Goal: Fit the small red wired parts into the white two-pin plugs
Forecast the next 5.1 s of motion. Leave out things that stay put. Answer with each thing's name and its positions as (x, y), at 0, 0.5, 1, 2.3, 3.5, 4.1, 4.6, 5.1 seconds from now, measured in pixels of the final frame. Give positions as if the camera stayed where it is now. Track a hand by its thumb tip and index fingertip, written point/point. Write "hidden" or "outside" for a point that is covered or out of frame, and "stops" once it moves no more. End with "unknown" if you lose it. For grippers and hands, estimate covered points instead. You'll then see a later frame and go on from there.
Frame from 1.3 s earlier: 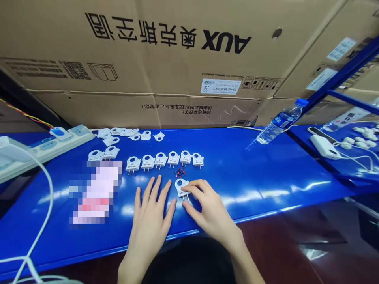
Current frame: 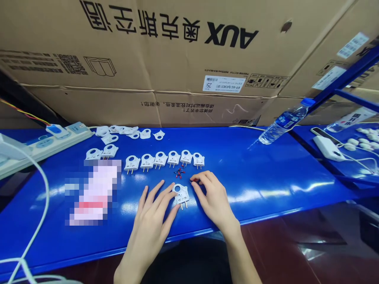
white two-pin plug: (181, 194) (182, 188) (182, 187) (184, 188) (214, 159) stops
white two-pin plug: (198, 159) (198, 159) (198, 159) (198, 159) (198, 159) (199, 159) (189, 182) (182, 189)
small red wired part: (191, 181) (187, 183) (184, 183) (183, 187) hidden hidden hidden hidden
left hand: (177, 205)/(179, 194) (179, 198)/(180, 187) (180, 199)/(178, 182) (182, 200)/(182, 189) (181, 201)/(180, 194) (183, 201)/(181, 194) (181, 201)/(179, 190) (179, 200)/(181, 193)
right hand: (195, 182)/(190, 181) (191, 182)/(190, 183) (190, 184)/(183, 183) (189, 187)/(183, 187) (219, 164)/(218, 164) (208, 164)/(202, 156) (196, 191)/(190, 187) (189, 201)/(179, 192)

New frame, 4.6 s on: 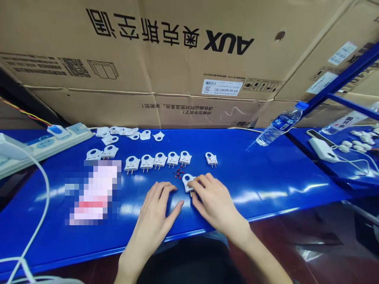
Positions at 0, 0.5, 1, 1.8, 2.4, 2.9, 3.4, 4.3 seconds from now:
white two-pin plug: (188, 182) (181, 189) (181, 190) (181, 194) (181, 190) stops
small red wired part: hidden hidden (182, 176) (179, 181) (193, 180) (182, 188) stops
left hand: (180, 201)/(178, 190) (178, 200)/(180, 193) (178, 201)/(180, 193) (176, 203)/(179, 198) (177, 200)/(180, 195) (178, 201)/(183, 193) (178, 201)/(182, 195) (179, 199)/(178, 191)
right hand: (195, 191)/(188, 187) (187, 201)/(179, 192) (190, 181)/(183, 176) (190, 187)/(180, 182) (195, 181)/(191, 181) (187, 189)/(181, 190) (187, 189)/(182, 189) (189, 188)/(182, 186)

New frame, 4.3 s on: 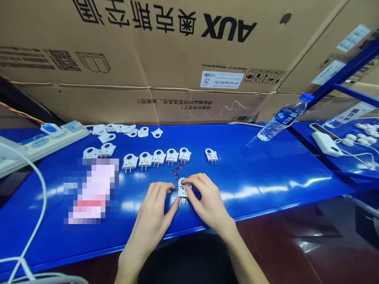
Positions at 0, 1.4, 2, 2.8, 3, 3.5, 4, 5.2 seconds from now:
white two-pin plug: (182, 188) (197, 159) (194, 156) stops
white two-pin plug: (185, 155) (185, 155) (185, 155) (178, 182) (179, 188) stops
small red wired part: hidden hidden hidden hidden hidden hidden (184, 169) (177, 185)
right hand: (188, 186)/(181, 184) (204, 162)/(202, 159) (195, 160)/(192, 154) (186, 189)/(181, 185) (185, 196)/(184, 191) (191, 169)/(179, 161) (189, 168)/(187, 168) (178, 185)/(180, 186)

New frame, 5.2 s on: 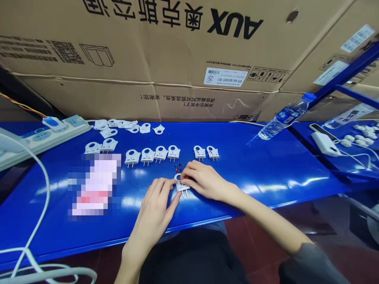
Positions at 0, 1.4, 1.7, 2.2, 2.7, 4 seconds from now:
white two-pin plug: (181, 184) (180, 183) (181, 182) (181, 181) (187, 154) (186, 150)
right hand: (181, 181)/(182, 181) (182, 183)/(179, 182) (186, 186)/(182, 181) (187, 186)/(185, 184) (193, 161)/(191, 159) (179, 157)/(176, 151)

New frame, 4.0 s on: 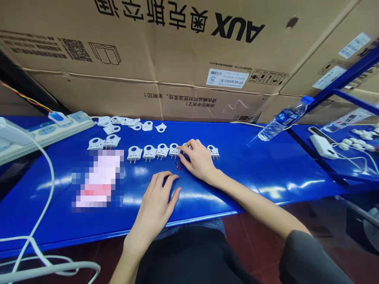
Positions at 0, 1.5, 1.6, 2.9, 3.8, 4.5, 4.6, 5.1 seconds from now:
white two-pin plug: (175, 150) (172, 177) (174, 176) (186, 178) (186, 176) (185, 177) (186, 177) (186, 174)
small red wired part: hidden (180, 163) (180, 163) (186, 160) (179, 167) (179, 172) (178, 173) (181, 175)
left hand: (179, 187)/(180, 178) (169, 185)/(170, 180) (171, 185)/(172, 180) (182, 189)/(186, 183) (173, 174)/(174, 170) (177, 177)/(178, 174) (176, 177)/(178, 174) (177, 177)/(179, 179)
right hand: (180, 154)/(178, 148) (183, 161)/(183, 160) (182, 161)/(182, 161) (187, 161)/(191, 163) (190, 170)/(180, 170) (187, 174)/(179, 172) (187, 174)/(179, 172) (192, 167)/(186, 169)

